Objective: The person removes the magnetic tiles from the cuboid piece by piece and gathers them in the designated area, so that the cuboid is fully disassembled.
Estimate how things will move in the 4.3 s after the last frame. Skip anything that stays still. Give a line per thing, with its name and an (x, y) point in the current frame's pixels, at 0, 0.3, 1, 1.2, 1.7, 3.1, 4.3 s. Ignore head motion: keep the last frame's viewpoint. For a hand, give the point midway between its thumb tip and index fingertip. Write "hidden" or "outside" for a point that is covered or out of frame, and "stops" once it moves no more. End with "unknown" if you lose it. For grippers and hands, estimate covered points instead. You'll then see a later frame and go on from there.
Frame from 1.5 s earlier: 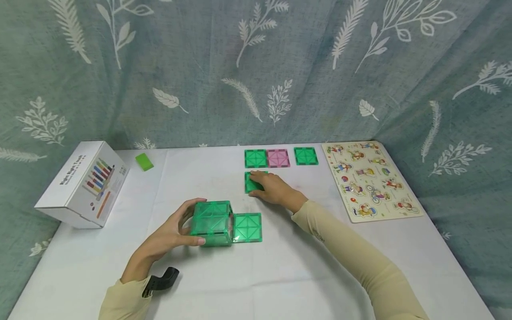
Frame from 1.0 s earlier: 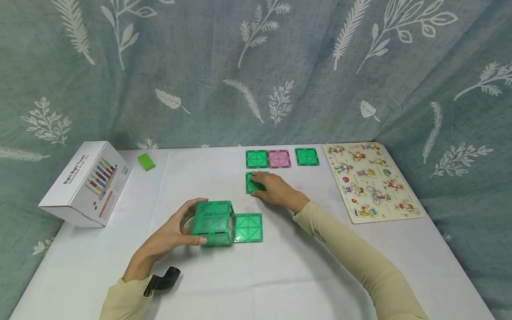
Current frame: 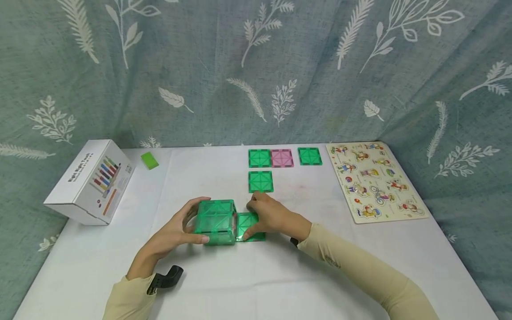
green square magnetic tile: (250, 227) (249, 226) (248, 226) (249, 226) (248, 226) (251, 227) (295, 181)
right hand: (236, 223) (234, 227) (234, 229) (234, 229) (234, 229) (234, 224) (289, 171)

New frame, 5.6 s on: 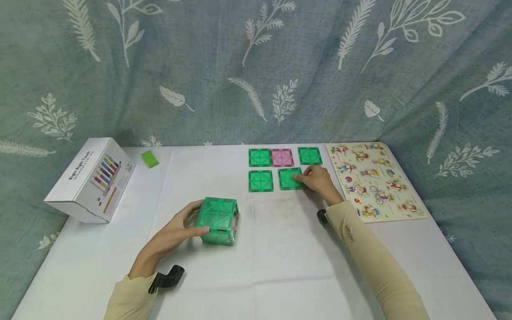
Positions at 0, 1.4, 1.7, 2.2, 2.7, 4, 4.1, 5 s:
green square magnetic tile: (216, 237) (215, 237) (214, 237) (210, 232) (210, 230) (207, 224) stops
left hand: (199, 214) (199, 212) (199, 211) (198, 208) (194, 204) (208, 218) stops
right hand: (288, 178) (288, 179) (288, 179) (268, 181) (225, 211) (202, 210) stops

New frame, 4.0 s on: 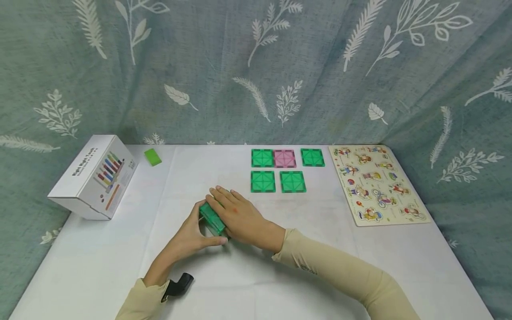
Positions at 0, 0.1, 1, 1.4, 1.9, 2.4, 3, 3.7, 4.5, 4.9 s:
green square magnetic tile: (214, 213) (215, 214) (213, 214) (215, 211) (219, 200) (229, 190) (255, 177) (303, 170) (323, 178) (323, 178)
right hand: (205, 209) (205, 209) (206, 207) (208, 204) (204, 197) (210, 188) (235, 173) (294, 164) (316, 172) (318, 170)

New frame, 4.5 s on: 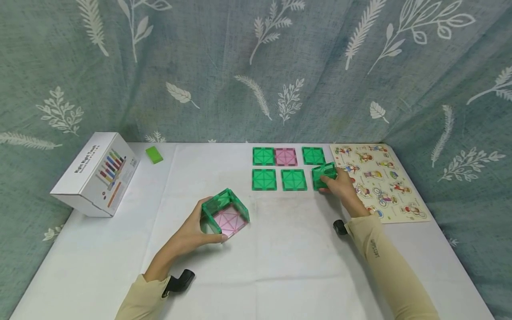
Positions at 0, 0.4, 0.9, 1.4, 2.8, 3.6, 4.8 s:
green square magnetic tile: (211, 220) (210, 218) (209, 218) (209, 218) (211, 222) (224, 241) (231, 248)
green square magnetic tile: (217, 201) (217, 200) (217, 199) (217, 199) (216, 202) (218, 217) (219, 223)
pink square magnetic tile: (229, 221) (228, 220) (227, 221) (227, 221) (229, 223) (236, 232) (238, 234)
left hand: (212, 216) (211, 214) (209, 213) (209, 214) (206, 209) (208, 210) (217, 225)
right hand: (317, 171) (319, 169) (317, 171) (315, 172) (273, 174) (222, 210) (221, 217)

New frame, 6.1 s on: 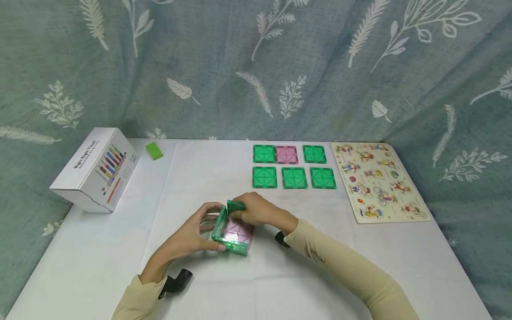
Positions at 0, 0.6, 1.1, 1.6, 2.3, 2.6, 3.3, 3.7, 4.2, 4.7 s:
green square magnetic tile: (237, 207) (243, 203) (245, 204) (253, 206) (264, 208) stops
green square magnetic tile: (219, 224) (219, 226) (218, 228) (217, 227) (213, 226) (209, 224) (206, 225) (207, 227) (210, 244) (212, 251)
pink square magnetic tile: (238, 233) (238, 233) (238, 235) (238, 234) (233, 232) (229, 229) (227, 228) (226, 229) (226, 236) (227, 240)
left hand: (216, 225) (217, 227) (217, 228) (217, 229) (212, 228) (209, 226) (207, 227) (206, 230) (206, 240) (206, 250)
right hand: (223, 215) (228, 208) (232, 199) (242, 194) (251, 198) stops

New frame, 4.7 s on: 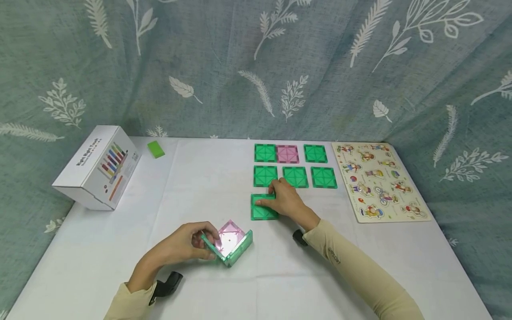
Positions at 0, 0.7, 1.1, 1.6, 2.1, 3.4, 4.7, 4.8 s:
green square magnetic tile: (239, 249) (248, 244) (253, 240) (258, 245) hidden (259, 236) (270, 241) (270, 241)
green square magnetic tile: (214, 249) (225, 259) (237, 260) (245, 259) stops
pink square magnetic tile: (229, 238) (233, 242) (238, 242) (242, 243) stops
left hand: (208, 248) (217, 260) (226, 260) (233, 264) (237, 264) (234, 268) stops
right hand: (254, 199) (253, 195) (238, 200) (227, 220) (228, 224) (234, 225) (247, 233) (247, 234)

